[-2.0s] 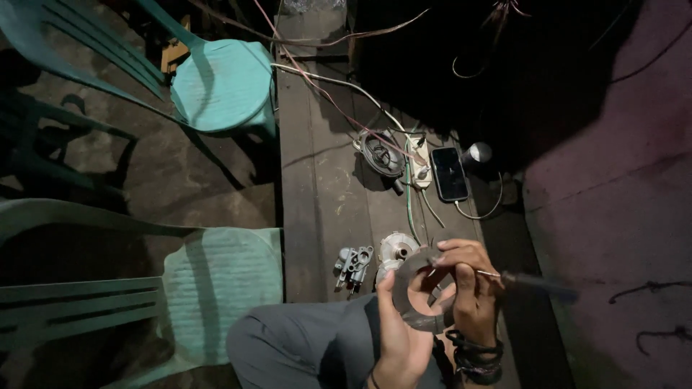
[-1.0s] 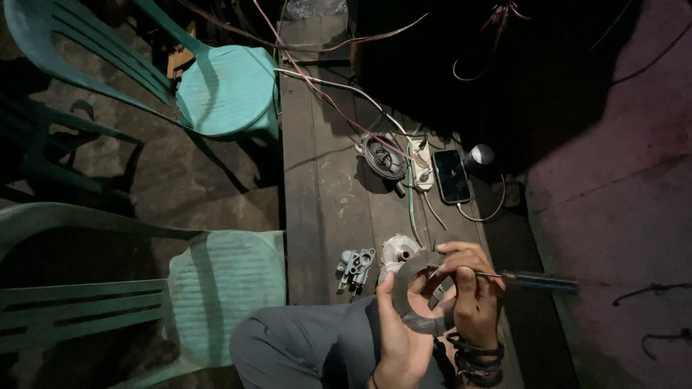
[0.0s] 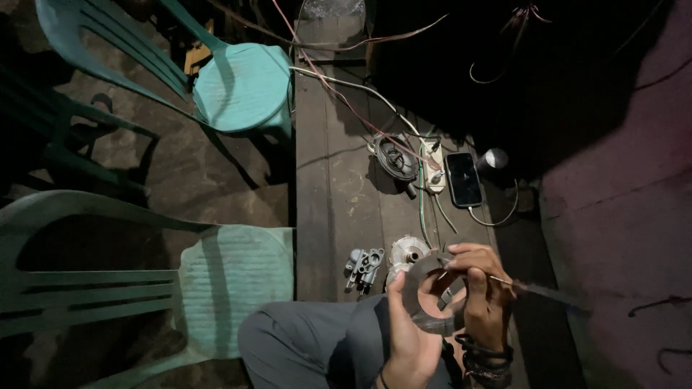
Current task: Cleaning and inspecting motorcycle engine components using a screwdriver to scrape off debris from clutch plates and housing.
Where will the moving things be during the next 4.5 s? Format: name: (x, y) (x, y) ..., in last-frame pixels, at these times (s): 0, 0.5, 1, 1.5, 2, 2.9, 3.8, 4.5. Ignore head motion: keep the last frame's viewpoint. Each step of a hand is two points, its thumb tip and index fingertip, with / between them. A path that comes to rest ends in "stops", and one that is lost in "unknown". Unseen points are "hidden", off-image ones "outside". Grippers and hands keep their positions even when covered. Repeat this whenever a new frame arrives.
blue-handled screwdriver: (519, 285) (519, 284) (508, 273) (520, 276) (525, 280) (519, 279) stops

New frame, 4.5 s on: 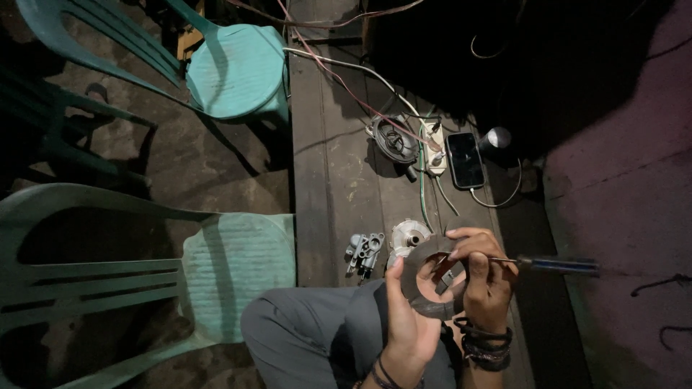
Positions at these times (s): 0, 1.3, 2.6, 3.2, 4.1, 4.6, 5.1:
large dark clutch plate ring: (436, 277) (470, 342) outside (470, 362) (423, 251) (394, 257) (402, 250)
blue-handled screwdriver: (522, 261) (610, 343) (578, 360) (609, 319) hidden hidden hidden
left hand: (399, 261)/(435, 245) (419, 314)/(473, 290) (394, 372)/(440, 345) (418, 339)/(465, 292) (381, 217)/(438, 202) (351, 225)/(403, 206) (357, 230)/(404, 206)
right hand: (470, 250)/(452, 256) (528, 315)/(500, 312) outside (523, 334)/(507, 328) (428, 262)/(430, 248) (414, 273)/(430, 245) (426, 275)/(439, 246)

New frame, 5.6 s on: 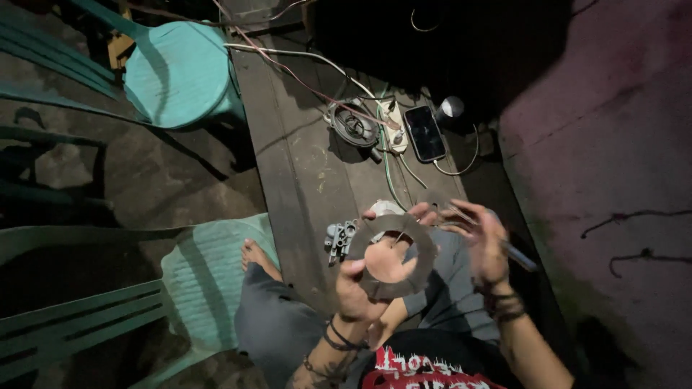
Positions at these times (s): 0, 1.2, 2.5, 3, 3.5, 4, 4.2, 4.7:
large dark clutch plate ring: (391, 256) (409, 248) (383, 238) (366, 258) (361, 283) (384, 270) (378, 274) (382, 278)
blue-handled screwdriver: (495, 241) (480, 276) (534, 258) (547, 297) (529, 306) (504, 290) (498, 281) (504, 275)
left hand: (360, 263)/(389, 211) (400, 269)/(409, 196) (337, 231)/(379, 185) (317, 251)/(365, 207) (309, 275)/(363, 229) (336, 257)/(389, 220) (331, 257)/(383, 225) (331, 262)/(388, 234)
right hand: (482, 214)/(457, 199) (437, 252)/(442, 246) (524, 227)/(485, 239) (515, 262)/(494, 265) (494, 272)/(476, 277) (475, 265)/(450, 268) (470, 255)/(446, 257) (509, 246)/(458, 243)

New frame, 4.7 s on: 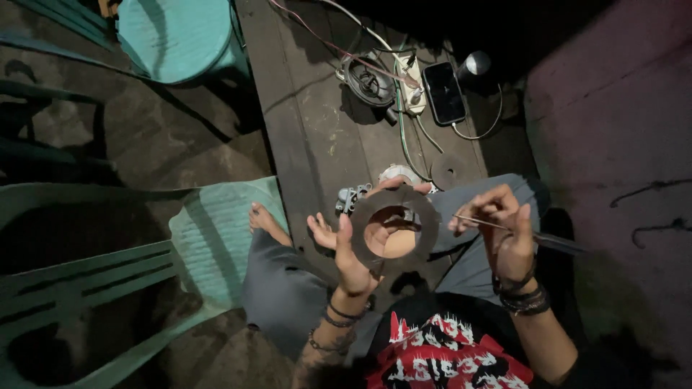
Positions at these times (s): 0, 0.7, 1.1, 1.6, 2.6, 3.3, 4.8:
large dark clutch plate ring: (394, 230) (414, 224) (398, 219) (385, 219) (379, 224) (369, 215) (380, 215)
blue-handled screwdriver: (521, 233) (526, 249) (479, 199) hidden hidden hidden hidden
left hand: (340, 211)/(402, 185) (365, 203)/(414, 176) (344, 200)/(397, 171) (332, 198)/(391, 170) (345, 221)/(381, 177) (343, 215)/(323, 202) (346, 220)/(319, 200)
right hand: (530, 203)/(473, 200) (494, 224)/(484, 222) (457, 182)/(441, 179) (394, 191)/(383, 174) (439, 156)/(436, 155) (444, 151)/(449, 141) (410, 183)/(381, 213)

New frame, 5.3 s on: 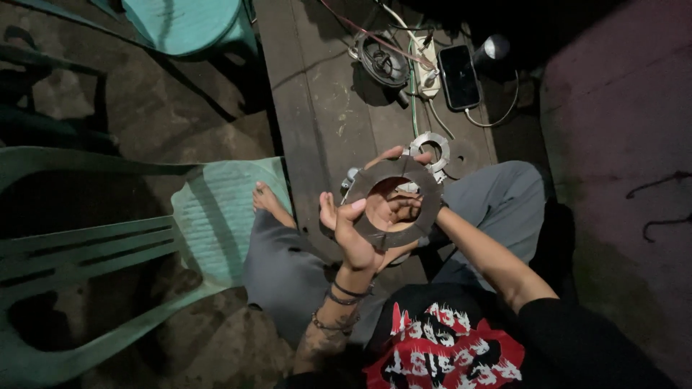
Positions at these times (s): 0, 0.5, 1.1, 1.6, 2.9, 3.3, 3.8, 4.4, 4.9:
large dark clutch plate ring: (393, 203) (390, 195) (429, 202) (441, 205) (438, 208) (434, 210) (403, 196) (410, 200) (410, 202)
blue-handled screwdriver: hidden hidden (526, 238) (525, 247) (506, 246) (521, 238) (436, 274) (409, 254) (419, 247)
left hand: (361, 203)/(405, 174) (358, 197)/(327, 185) (409, 198)/(439, 151) (422, 206)/(457, 156) (425, 212)/(458, 157) (416, 212)/(452, 157) (389, 198)/(414, 140) (396, 200)/(422, 147) (397, 204)/(424, 157)
right hand: (396, 161)/(370, 156) (431, 171)/(414, 173) (493, 199)/(501, 192) (498, 227)/(475, 205) (468, 204)/(469, 205) (490, 196)/(477, 196) (419, 254)/(423, 252) (415, 257)/(417, 261) (423, 252)/(424, 259)

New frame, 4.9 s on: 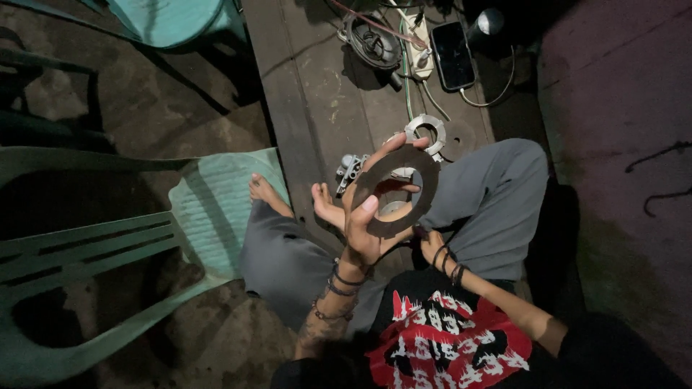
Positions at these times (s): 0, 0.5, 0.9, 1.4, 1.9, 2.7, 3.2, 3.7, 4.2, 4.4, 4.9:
large dark clutch plate ring: (395, 193) (392, 194) (389, 197) (391, 199) (392, 193) (397, 194) (399, 183) (402, 184) (410, 188) stops
blue-handled screwdriver: (421, 232) (426, 229) (430, 224) (429, 226) (425, 233) (475, 247) (504, 235) (499, 230) (509, 226) (504, 232) (514, 229)
left hand: (380, 197)/(409, 145) (378, 196)/(406, 143) (376, 200)/(401, 146) (379, 203)/(404, 141) (382, 198)/(400, 134) (377, 195)/(408, 144) (379, 188)/(403, 122) (394, 213)/(404, 127) (396, 217)/(415, 140) (389, 217)/(416, 144) (387, 201)/(415, 143)
right hand: (425, 237)/(425, 243) (423, 237)/(423, 244) (426, 234)/(425, 243) (423, 236)/(421, 239) (421, 239)/(412, 244) (459, 228)/(436, 239) (471, 189)/(463, 182) (449, 184)/(458, 186) (452, 181)/(469, 184) stops

